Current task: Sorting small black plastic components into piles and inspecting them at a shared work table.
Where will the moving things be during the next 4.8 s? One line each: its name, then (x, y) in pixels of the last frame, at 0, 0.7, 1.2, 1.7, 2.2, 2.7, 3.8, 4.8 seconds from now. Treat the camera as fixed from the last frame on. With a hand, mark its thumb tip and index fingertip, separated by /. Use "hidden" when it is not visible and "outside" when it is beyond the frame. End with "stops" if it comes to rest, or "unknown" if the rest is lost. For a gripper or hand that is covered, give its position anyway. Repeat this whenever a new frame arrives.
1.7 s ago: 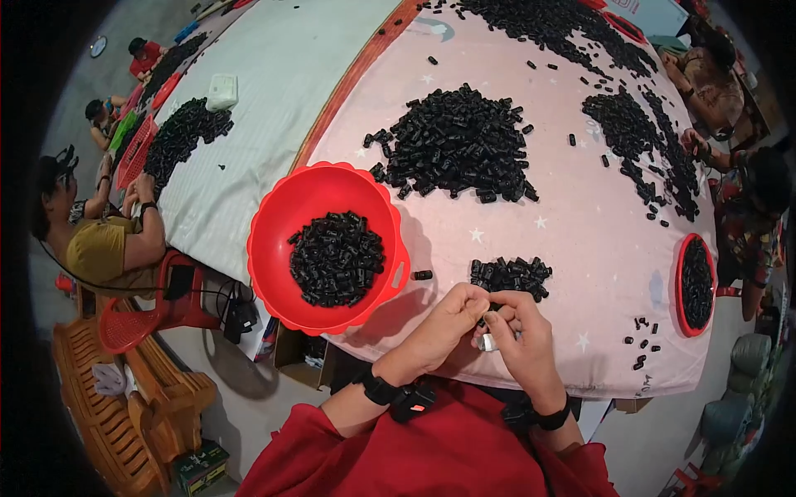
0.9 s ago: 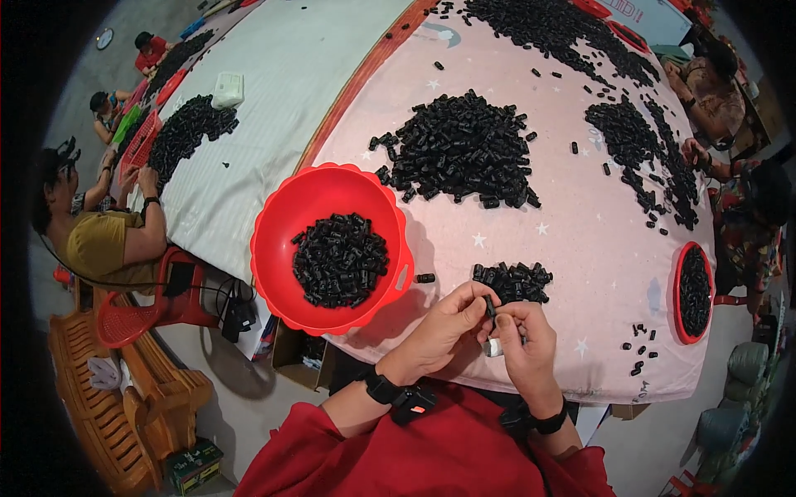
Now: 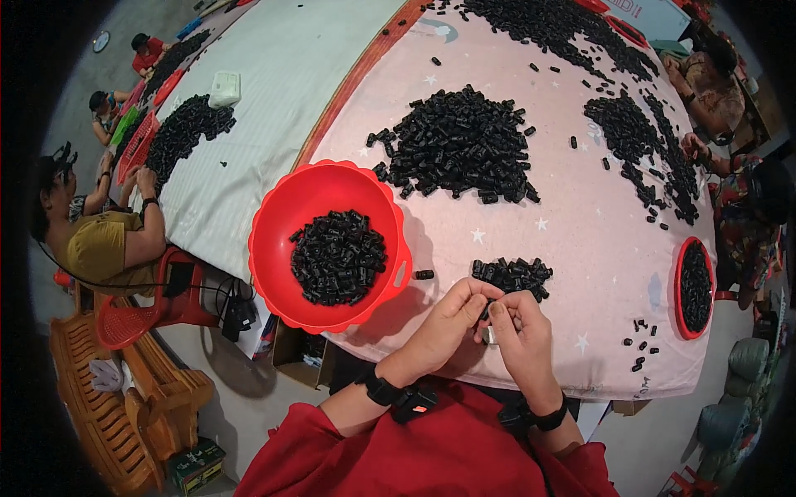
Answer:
small silver metal blade: (490, 335) (533, 319) (556, 273) (558, 285) (561, 297) (563, 310) (534, 391) (525, 400)
small pile of black plastic components: (511, 280) (511, 280) (512, 300) (506, 300) (510, 310) stops
small black plastic cylinder: hidden hidden hidden hidden hidden hidden (483, 384) (499, 382)
left hand: (483, 295)/(497, 297) (475, 302)/(484, 307) (485, 260)/(486, 254) (495, 258)/(495, 252) (497, 284)/(502, 280) (476, 287)/(483, 280) (483, 376)/(495, 364) (490, 379)/(504, 377)
right hand: (493, 309)/(495, 309) (539, 298)/(531, 301) (560, 283)/(556, 264) (543, 291)/(532, 263) (540, 307)/(526, 274) (565, 316)/(560, 286) (522, 389)/(518, 370) (505, 389)/(514, 384)

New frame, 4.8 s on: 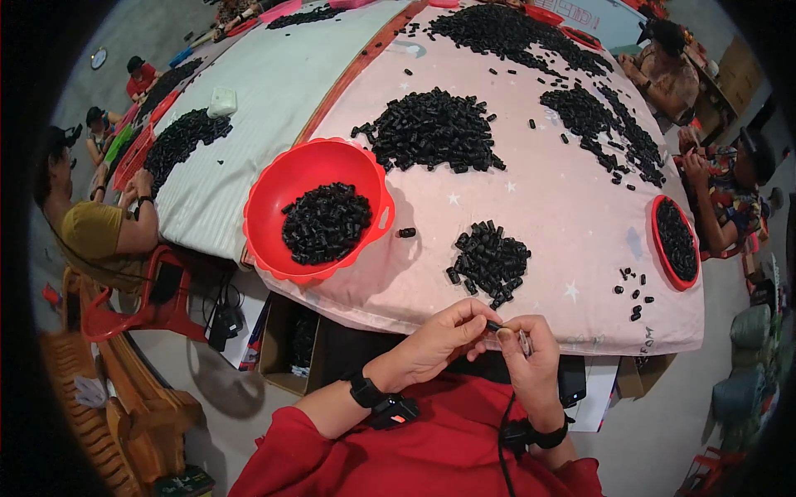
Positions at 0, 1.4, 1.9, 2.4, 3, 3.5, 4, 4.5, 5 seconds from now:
small silver metal blade: (525, 343) (513, 346) (512, 344) (503, 345) (509, 340) (508, 340) (509, 339) (518, 329) (513, 333)
small black plastic cylinder: (493, 326) (480, 339) (478, 342) (477, 340) (475, 338) (475, 340) (476, 339) (458, 310) (453, 275)
left hand: (483, 319)/(497, 322) (479, 325)/(487, 338) (478, 327)/(486, 339) (477, 326)/(485, 338) (475, 326)/(480, 337) (474, 324)/(483, 335) (474, 324)/(482, 337) (453, 297)/(468, 312) (460, 288)/(445, 263)
right hand: (501, 333)/(509, 328) (487, 336)/(489, 328) (487, 333)/(489, 331) (482, 333)/(485, 331) (489, 326)/(488, 328) (483, 329)/(482, 329) (486, 329)/(485, 329) (497, 319)/(492, 323) (496, 321)/(489, 325)

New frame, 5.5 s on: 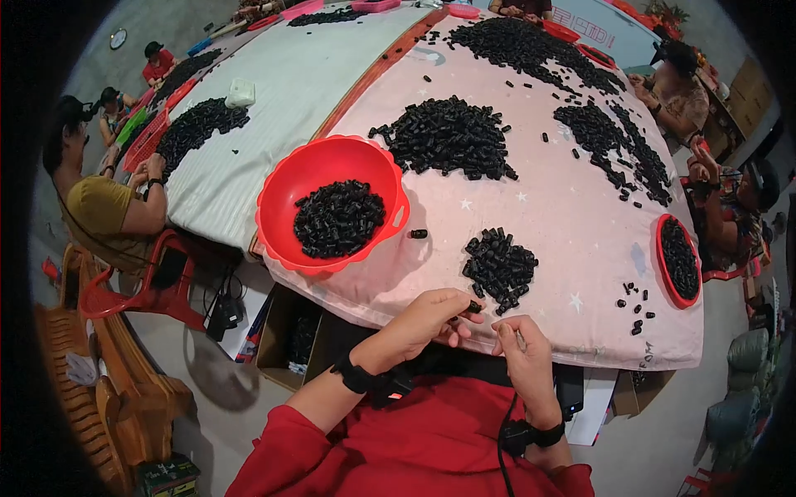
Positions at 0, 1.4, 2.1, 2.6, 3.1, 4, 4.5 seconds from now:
small silver metal blade: (520, 339) (527, 340) (509, 344) (510, 326) (501, 306) (475, 308) (472, 306)
small black plastic cylinder: (474, 307) (476, 323) (476, 340) (469, 314) (468, 300) stops
left hand: (468, 296)/(481, 307) (474, 303)/(488, 323) (477, 319)/(478, 329) (465, 299)/(479, 309) (465, 285)/(477, 297) stops
right hand: (501, 327)/(497, 332) (509, 324)/(510, 312) (480, 335)/(486, 327) (493, 315)/(491, 313) (487, 314)/(490, 305) (491, 296)/(493, 279) (488, 296)/(492, 275)

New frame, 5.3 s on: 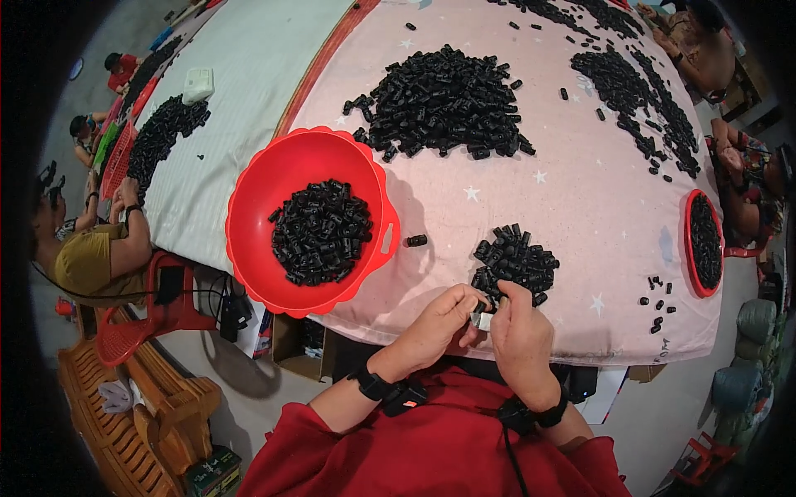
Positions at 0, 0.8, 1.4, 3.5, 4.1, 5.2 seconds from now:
small silver metal blade: (484, 321) (479, 336) (492, 333) (555, 290) (565, 293) (545, 288)
left hand: (473, 293)/(486, 305) (472, 293)/(485, 307) (481, 295)/(489, 308) (331, 228)/(333, 217) (498, 313)/(493, 261) (501, 294)/(487, 254)
right hand: (499, 306)/(504, 284) (488, 312)/(495, 299) (500, 306)/(502, 302) (564, 259)/(556, 262) (534, 312)/(558, 263) (530, 285)/(549, 248)

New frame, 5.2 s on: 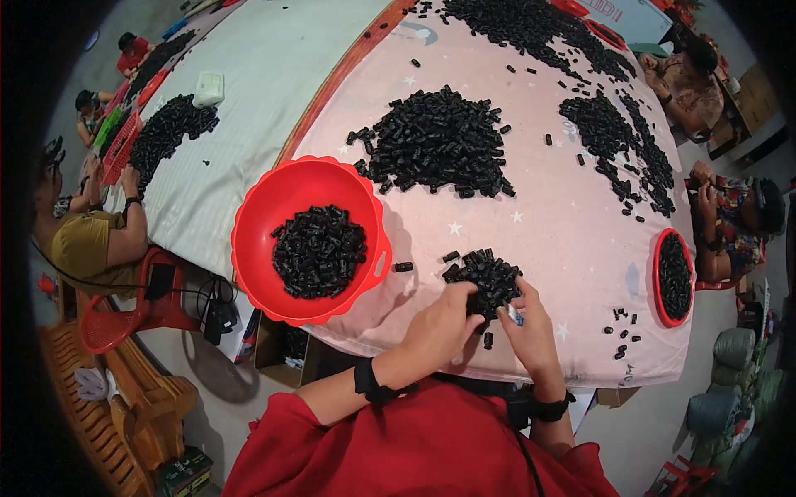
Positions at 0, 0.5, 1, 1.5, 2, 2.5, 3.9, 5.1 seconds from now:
small silver metal blade: (515, 314) (534, 313) (528, 315) (527, 312) (528, 309) (521, 310) (509, 324) (509, 323)
left hand: (475, 318)/(465, 282) (483, 341)/(489, 331) (446, 268)/(448, 249) (458, 263)/(452, 251) (458, 263)/(450, 250) (482, 296)/(481, 285) (472, 310)/(480, 311) (473, 314)/(477, 311)
right hand: (502, 312)/(521, 280) (520, 305)/(523, 294) (513, 311)/(517, 300) (515, 308)/(515, 301) (520, 303)/(513, 295) (511, 304)/(508, 292) (491, 318)/(493, 314) (490, 314)/(489, 313)

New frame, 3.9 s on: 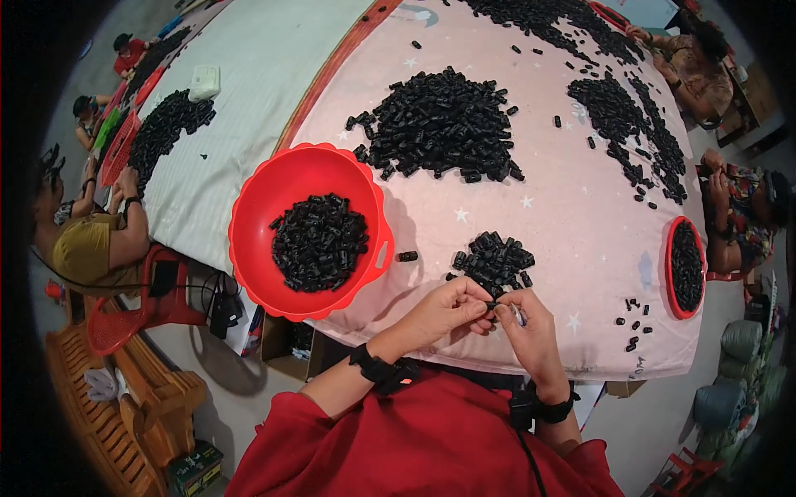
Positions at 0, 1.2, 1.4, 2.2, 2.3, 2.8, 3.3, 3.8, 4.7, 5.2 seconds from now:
small silver metal blade: (519, 316) (519, 315) (517, 315) (506, 314) (500, 316) (492, 326) (481, 335) (486, 340) (491, 322) (484, 317)
right hand: (500, 309)/(502, 305) (499, 306)/(498, 304) (499, 305)/(498, 303) (514, 306)/(510, 311) (510, 309)/(508, 312) (506, 305)/(506, 294) (492, 315)/(496, 302) (487, 320)/(492, 307) (502, 300)/(507, 293) (499, 297)/(506, 285)

